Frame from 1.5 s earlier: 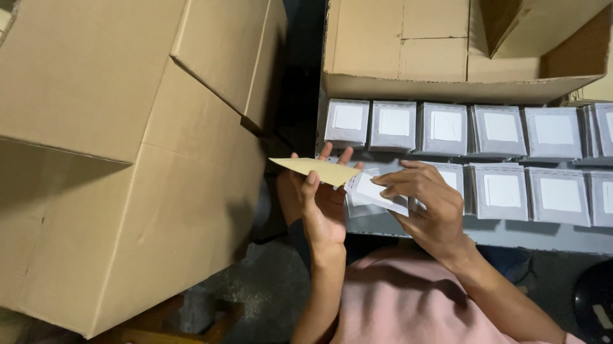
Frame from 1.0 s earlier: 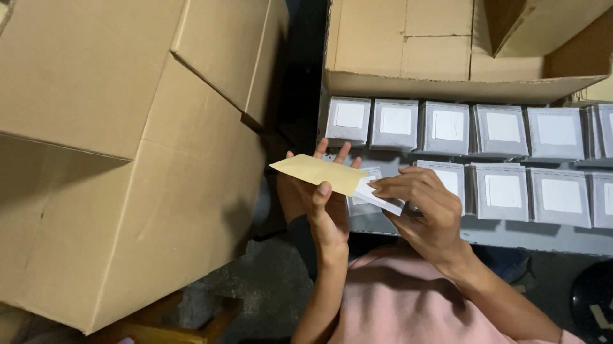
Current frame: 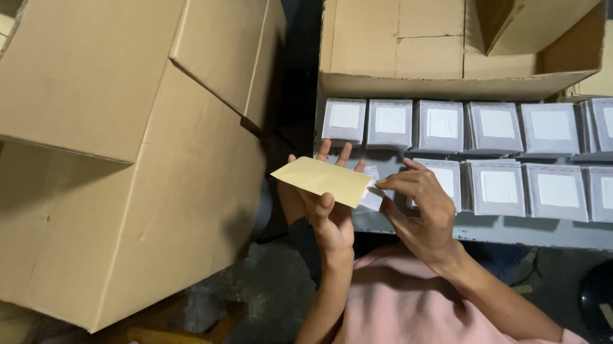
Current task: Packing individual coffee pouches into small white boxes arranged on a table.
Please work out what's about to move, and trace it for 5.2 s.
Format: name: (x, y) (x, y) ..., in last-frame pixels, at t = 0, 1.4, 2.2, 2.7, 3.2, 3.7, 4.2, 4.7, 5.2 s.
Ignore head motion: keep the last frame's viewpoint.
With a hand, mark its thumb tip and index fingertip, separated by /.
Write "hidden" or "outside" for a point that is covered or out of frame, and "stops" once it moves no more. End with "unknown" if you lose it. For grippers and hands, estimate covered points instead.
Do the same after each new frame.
kraft paper pouch: (324, 180) (413, 153) (438, 164) (456, 164) (482, 174) (542, 185) (597, 91) (576, 17) (557, 25)
left hand: (333, 197)/(289, 155) (380, 186)/(368, 186) (425, 173)/(417, 177) (450, 178)/(437, 182) (476, 184)/(463, 186) (540, 192)/(522, 168) (608, 84)/outside (577, 7)/outside (557, 11)/(555, 5)
right hand: (383, 194)/(378, 184) (441, 146)/(445, 143) (476, 187)/(481, 175) (509, 190)/(522, 164) (547, 203)/(551, 175) (591, 195)/(594, 181) outside outside outside

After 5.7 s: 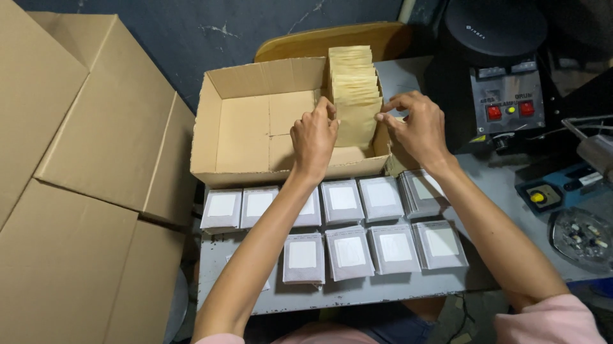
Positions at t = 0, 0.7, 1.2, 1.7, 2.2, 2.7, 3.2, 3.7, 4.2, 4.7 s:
kraft paper pouch: hidden (402, 136) (421, 136) (313, 222) (258, 246) (245, 249) (247, 254) (248, 256) (245, 260) (230, 262)
left hand: (335, 123)/(331, 116) (306, 151)/(295, 137) (295, 207)/(289, 190) (285, 238)/(286, 239) (232, 255)/(228, 250) (222, 254)/(215, 254) (234, 264)/(222, 264) (225, 265)/(216, 259) (194, 262)/(201, 260) (174, 272)/(184, 265)
right hand: (382, 117)/(386, 110) (407, 155)/(429, 122) (435, 139)/(438, 143) (354, 213)/(364, 201) (295, 249)/(311, 228) (275, 257)/(284, 234) (269, 242)/(282, 242) (277, 253)/(278, 253) (288, 259)/(280, 247) (264, 285)/(266, 287)

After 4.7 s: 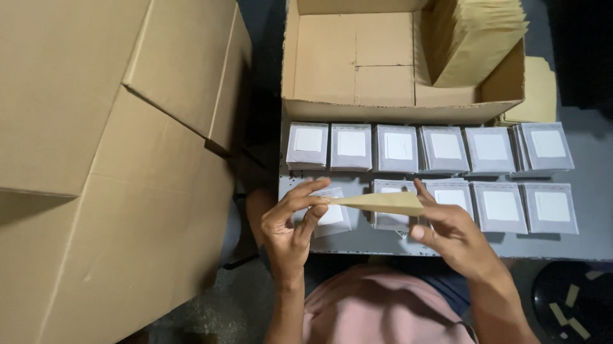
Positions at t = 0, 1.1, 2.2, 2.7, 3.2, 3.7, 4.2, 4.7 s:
kraft paper pouch: (378, 203) (261, 211) (229, 238) (240, 235) (285, 222) (280, 221) (270, 232) (286, 227)
white coffee sachet: (329, 214) (329, 214) (308, 247) (330, 214) (364, 198) (357, 216) (336, 221) hidden
left hand: (325, 206)/(329, 200) (261, 232)/(224, 183) (218, 253)/(195, 227) (216, 253)/(212, 227) (251, 231)/(263, 209) (252, 230)/(259, 208) (268, 241)/(227, 227) (280, 236)/(252, 214)
right hand: (411, 231)/(400, 233) (332, 256)/(323, 231) (311, 273)/(301, 266) (330, 229)/(335, 190) (357, 214)/(362, 197) (353, 227)/(371, 215) (333, 231)/(329, 224) (333, 228)/(338, 212)

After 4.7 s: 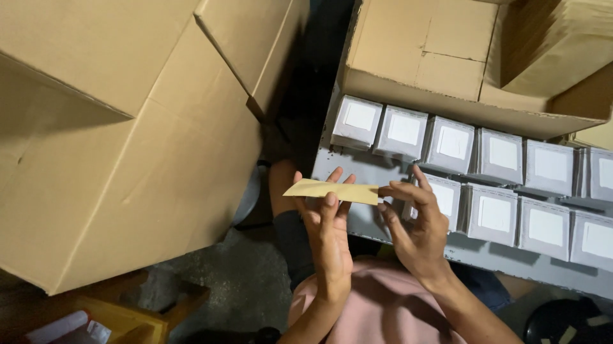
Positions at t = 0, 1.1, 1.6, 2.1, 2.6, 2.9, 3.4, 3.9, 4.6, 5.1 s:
kraft paper pouch: (333, 192) (399, 181) (381, 204) (400, 187) (562, 146) (612, 64) (549, 68) (550, 69) (548, 75) (548, 75)
kraft paper pouch: (596, 137) (596, 137) (596, 137) (596, 137) (596, 137) (596, 137) (596, 137) (596, 137) (596, 137) outside
left hand: (330, 199)/(298, 173) (377, 205)/(376, 195) (387, 200)/(386, 198) (422, 182)/(417, 179) outside outside (584, 52)/(582, 46) (591, 46)/(589, 43) (573, 42)/outside (505, 108)/(498, 97)
right hand: (382, 204)/(396, 187) (435, 193)/(432, 180) (426, 245)/(428, 205) (511, 228)/(507, 204) outside outside outside outside outside outside

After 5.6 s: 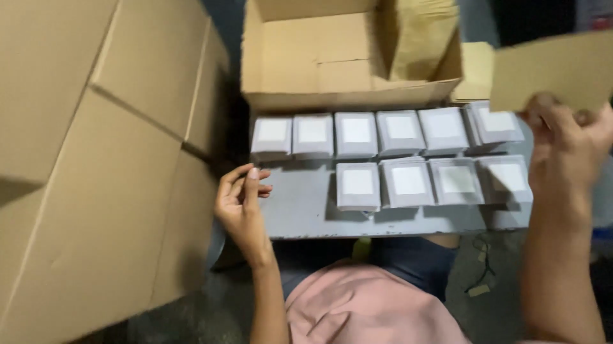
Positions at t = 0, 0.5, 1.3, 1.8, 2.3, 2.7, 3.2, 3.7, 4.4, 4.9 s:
kraft paper pouch: (554, 74) (456, 161) (348, 240) (345, 258) (352, 257) (354, 260) (340, 256) (341, 253) (345, 255) (330, 255)
left hand: (251, 171)/(252, 170) (267, 217)/(269, 215) (311, 242)/(314, 247) (313, 258)/(313, 262) (325, 265)/(322, 261) (327, 265)/(326, 263) (310, 258)/(315, 255) (308, 254)/(315, 251) (309, 260)/(315, 259) (291, 257)/(303, 258)
right hand: (538, 101)/(575, 78) (442, 191)/(476, 158) (375, 240)/(379, 221) (368, 259)/(375, 253) (374, 260)/(381, 252) (373, 263)/(378, 248) (361, 254)/(362, 252) (357, 266)/(342, 247) (350, 268)/(335, 254) (341, 276)/(325, 255)

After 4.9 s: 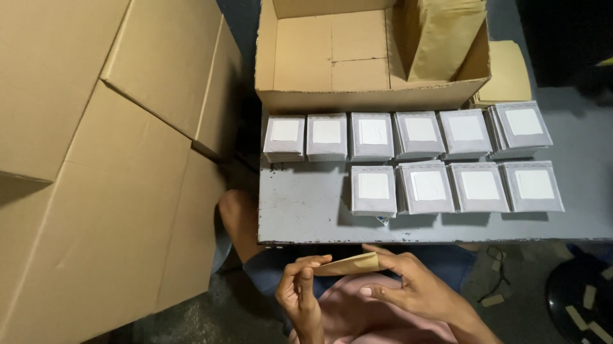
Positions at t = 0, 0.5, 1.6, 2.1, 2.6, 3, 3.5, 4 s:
kraft paper pouch: (347, 265) (339, 255) (329, 252) (314, 233) (292, 231) (300, 225) (282, 205) (284, 208)
left hand: (306, 268)/(318, 268) (302, 255)/(309, 252) (289, 252)/(293, 248) (301, 266)/(258, 224) (291, 251)/(263, 213) (310, 242)/(280, 202) (290, 215)/(257, 191) (288, 220)/(258, 194)
right hand: (362, 292)/(344, 267) (354, 295)/(339, 256) (350, 296)/(332, 259) (336, 307)/(318, 237) (296, 306)/(290, 240) (305, 292)/(297, 233) (337, 256)/(327, 227) (366, 225)/(362, 200)

